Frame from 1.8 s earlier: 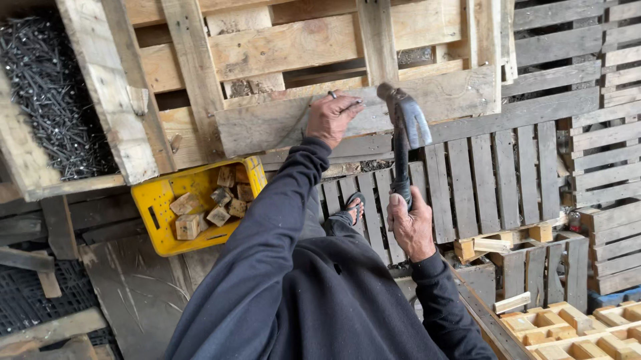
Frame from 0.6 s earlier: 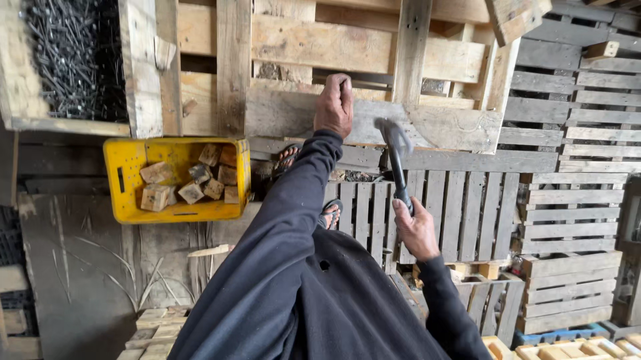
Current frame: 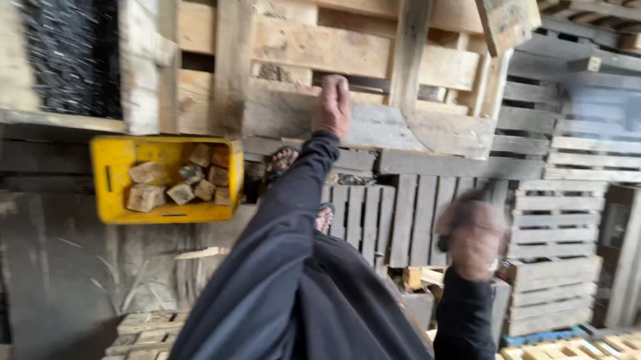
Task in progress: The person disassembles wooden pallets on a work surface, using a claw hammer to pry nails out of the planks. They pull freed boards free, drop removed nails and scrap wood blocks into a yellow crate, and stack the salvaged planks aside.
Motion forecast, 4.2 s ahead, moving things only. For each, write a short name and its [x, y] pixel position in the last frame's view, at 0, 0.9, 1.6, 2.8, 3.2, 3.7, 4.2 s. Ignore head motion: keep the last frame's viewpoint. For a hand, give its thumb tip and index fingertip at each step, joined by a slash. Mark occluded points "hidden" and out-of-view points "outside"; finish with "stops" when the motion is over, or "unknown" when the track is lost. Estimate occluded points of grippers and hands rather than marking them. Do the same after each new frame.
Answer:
claw hammer with black handle: [531, 160] [487, 138] [464, 228] [371, 89] stops
left hand: [341, 81]/[341, 80] [329, 82]/[327, 78] [342, 90]/[343, 92] [245, 109]/[236, 104] [252, 147]/[247, 80] [251, 138]/[252, 84] [259, 144]/[241, 85]
right hand: [470, 217]/[455, 215] [441, 188]/[434, 191] [412, 237]/[401, 229] [310, 175]/[302, 155] [276, 142]/[278, 126] [289, 145]/[278, 131] [289, 141]/[287, 127]

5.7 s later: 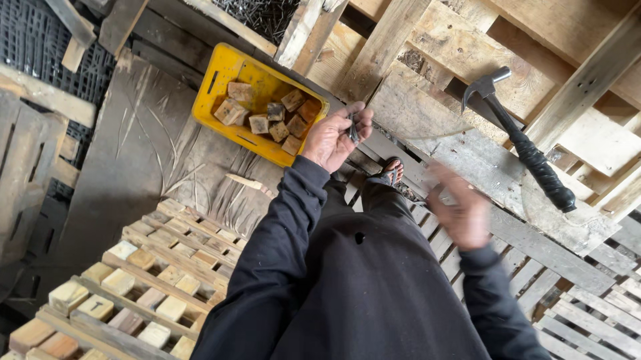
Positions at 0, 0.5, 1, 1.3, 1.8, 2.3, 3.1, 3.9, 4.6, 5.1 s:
claw hammer with black handle: [516, 135] [514, 133] [510, 144] [440, 178] [434, 181] [441, 176] [575, 231] [452, 161] [491, 151] [444, 168]
small bunch of nails: [354, 131] [371, 139] [371, 122] [387, 107] [384, 113] [379, 105] hidden hidden hidden [356, 88]
left hand: [347, 119]/[357, 109] [372, 120]/[373, 118] [377, 99]/[372, 101] [410, 106]/[408, 99] [404, 115]/[404, 105] [396, 107]/[401, 104] [367, 83]/[360, 81] [349, 74]/[351, 64] [352, 69]/[350, 70] [350, 56]/[352, 62]
right hand: [432, 190]/[434, 170] [523, 168]/[546, 157] [493, 183]/[499, 173] [423, 206]/[425, 208] [418, 206]/[423, 207] [422, 206]/[429, 208] [545, 242]/[530, 209] [446, 187]/[449, 189] [470, 199]/[472, 190] [435, 212]/[434, 210]

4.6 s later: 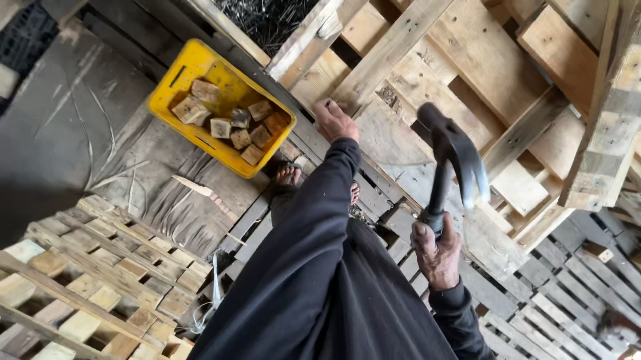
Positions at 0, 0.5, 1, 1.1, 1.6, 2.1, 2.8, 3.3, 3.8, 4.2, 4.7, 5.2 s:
claw hammer with black handle: [441, 188] [407, 199] [401, 192] [402, 199] [408, 190] [499, 236] [410, 165] [399, 167] [387, 173] [390, 178] [402, 136] [472, 56]
small bunch of nails: hidden [333, 115] [347, 138] [347, 121] [348, 115] hidden hidden hidden hidden hidden hidden hidden
left hand: [331, 98]/[330, 98] [333, 87]/[333, 91] [354, 119]/[352, 121] [363, 121]/[361, 120] [376, 124]/[374, 121] [341, 96]/[337, 94] [330, 104]/[331, 103] [325, 107]/[331, 112] [318, 117]/[333, 119] [363, 133]/[356, 118] [336, 61]/[339, 62] outside
right hand: [420, 227]/[422, 220] [391, 236]/[389, 235] [384, 227]/[386, 231] [382, 226]/[385, 227] [387, 220]/[385, 222] [416, 224]/[419, 212] [407, 200]/[403, 206] [405, 197]/[399, 206] [394, 206]/[390, 218] [395, 202]/[392, 215] [405, 169]/[405, 184] [470, 100]/[489, 92]

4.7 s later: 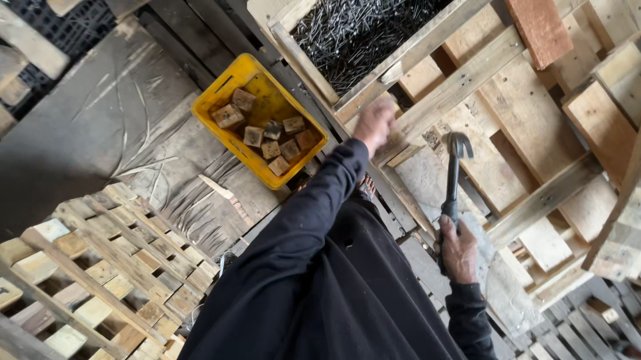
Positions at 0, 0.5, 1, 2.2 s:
claw hammer with black handle: [452, 190] [521, 123] [516, 125] hidden
weathered grey wooden plank: [463, 240] [463, 240] [449, 219] [172, 359]
left hand: [391, 107]/[394, 107] [349, 41]/[333, 13] [427, 166]/[419, 130] [141, 334]/[147, 301]
right hand: [443, 216]/[439, 228] [508, 158]/[526, 152] [471, 216]/[466, 218] [277, 270]/[276, 260]

